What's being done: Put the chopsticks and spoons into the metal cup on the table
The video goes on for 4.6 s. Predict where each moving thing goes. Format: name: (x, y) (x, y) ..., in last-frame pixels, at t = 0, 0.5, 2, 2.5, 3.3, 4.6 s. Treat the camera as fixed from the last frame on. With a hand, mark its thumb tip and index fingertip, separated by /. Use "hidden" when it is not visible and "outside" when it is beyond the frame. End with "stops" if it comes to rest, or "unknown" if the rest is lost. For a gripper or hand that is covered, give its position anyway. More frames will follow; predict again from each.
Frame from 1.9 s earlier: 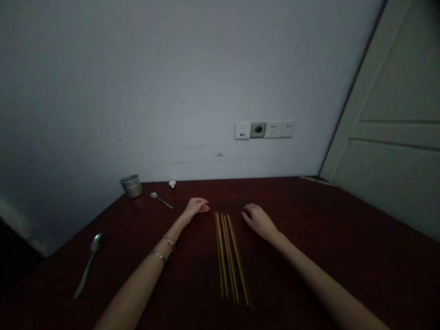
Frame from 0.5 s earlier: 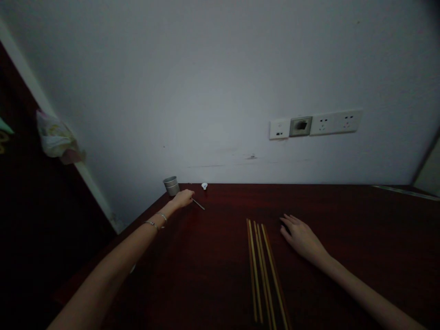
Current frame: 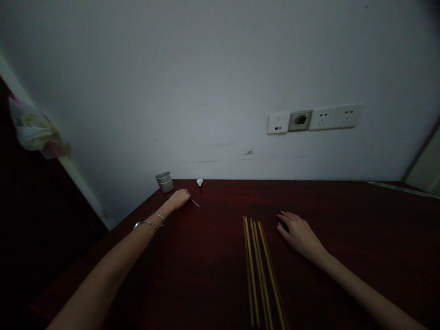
slim long-handled metal spoon: (192, 201) (193, 201) (272, 230) (274, 233) (278, 246) (281, 265)
left hand: (188, 198)/(188, 200) (188, 198)/(187, 201) (275, 227)/(272, 227) (277, 230)/(274, 231) (257, 207)/(258, 215) (242, 202)/(243, 211)
right hand: (279, 224)/(277, 216) (279, 223)/(277, 216) (281, 188)/(276, 185) (273, 191)/(270, 193) (270, 202)/(270, 202) (264, 228)/(266, 223)

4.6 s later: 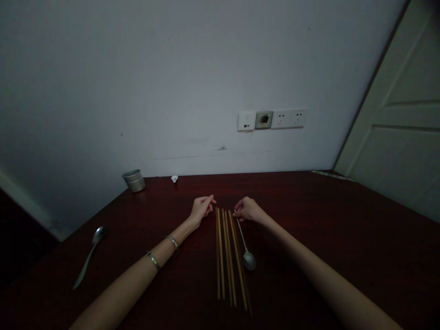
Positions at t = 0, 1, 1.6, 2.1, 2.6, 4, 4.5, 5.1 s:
wide-handled metal spoon: (91, 254) (91, 254) (91, 254) (91, 254) (88, 256) (223, 181) (226, 180) (231, 180)
left hand: (213, 195)/(215, 203) (214, 198)/(216, 205) (155, 199)/(157, 205) (97, 242)/(84, 251) (103, 248)/(89, 252) (224, 176)/(223, 180) (225, 174)/(225, 178) (231, 179)/(235, 176)
right hand: (232, 217)/(235, 212) (250, 198)/(249, 192) (263, 200)/(261, 196) (262, 201)/(261, 198) (263, 201)/(261, 198) (251, 193)/(248, 192) (234, 193)/(235, 192) (245, 184)/(241, 186)

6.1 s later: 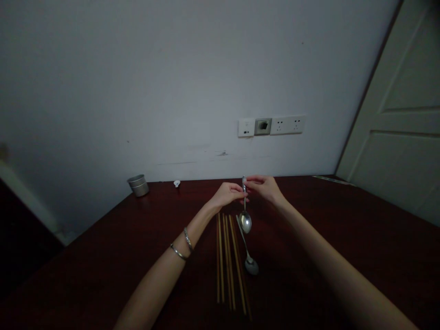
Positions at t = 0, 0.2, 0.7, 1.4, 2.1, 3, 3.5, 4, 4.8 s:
wide-handled metal spoon: (245, 204) (247, 210) (252, 231) (253, 242) stops
white ceramic soup spoon: (176, 184) (176, 184) (176, 184) (176, 184) (176, 184) (176, 184) (177, 183) (191, 188) (235, 204)
left hand: (249, 195)/(247, 196) (242, 191)/(242, 196) (213, 190)/(215, 194) (210, 193)/(213, 197) (210, 193)/(213, 197) (174, 187)/(175, 190) (178, 187)/(180, 187) unknown
right hand: (243, 184)/(245, 181) (244, 190)/(246, 186) (244, 210)/(245, 206) (245, 220)/(247, 219) (244, 205)/(250, 212) (254, 198)/(256, 210) (254, 197)/(256, 209) (255, 196)/(256, 209) (248, 193)/(245, 196)

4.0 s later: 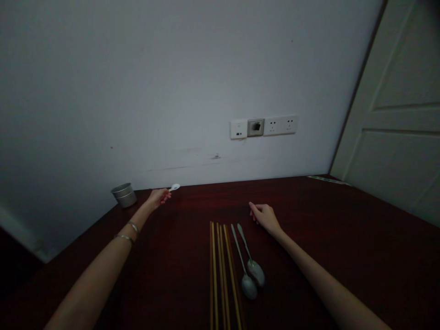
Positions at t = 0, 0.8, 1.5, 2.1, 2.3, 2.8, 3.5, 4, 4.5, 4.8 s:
white ceramic soup spoon: (182, 196) (229, 215) (234, 226) (257, 237) (258, 241) (259, 243) stops
right hand: (250, 203)/(252, 216) (243, 200)/(240, 203) (231, 209)/(231, 212) (251, 223)/(253, 224) (251, 226)/(255, 228) (253, 230)/(256, 231) (241, 226)/(244, 229) (233, 235)/(234, 238) stops

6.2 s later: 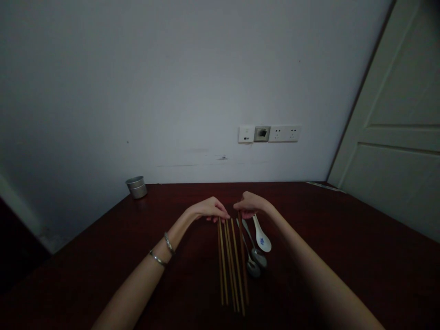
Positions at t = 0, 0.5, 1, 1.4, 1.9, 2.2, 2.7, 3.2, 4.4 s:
dark brown chopstick: (244, 255) (212, 255) (209, 255) (212, 262) (215, 260) (212, 259) (216, 259) stops
left hand: (229, 218)/(227, 220) (220, 224)/(213, 231) (217, 231)/(210, 237) (216, 236)/(210, 242) (217, 234)/(211, 239) (214, 233)/(209, 238) (218, 234)/(212, 238) (220, 235)/(212, 239) (216, 235)/(213, 239)
right hand: (235, 210)/(239, 214) (214, 211)/(217, 214) (224, 213)/(222, 214) (224, 215)/(223, 215) (223, 224)/(222, 223) (221, 226)/(221, 226) (219, 228)/(220, 227) stops

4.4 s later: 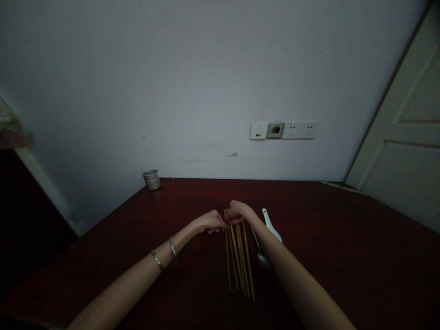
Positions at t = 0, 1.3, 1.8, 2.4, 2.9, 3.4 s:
right hand: (228, 222)/(229, 220) (244, 221)/(244, 220) (242, 226)/(245, 224) (245, 225)/(246, 226) (242, 230)/(246, 232) (245, 228)/(247, 231)

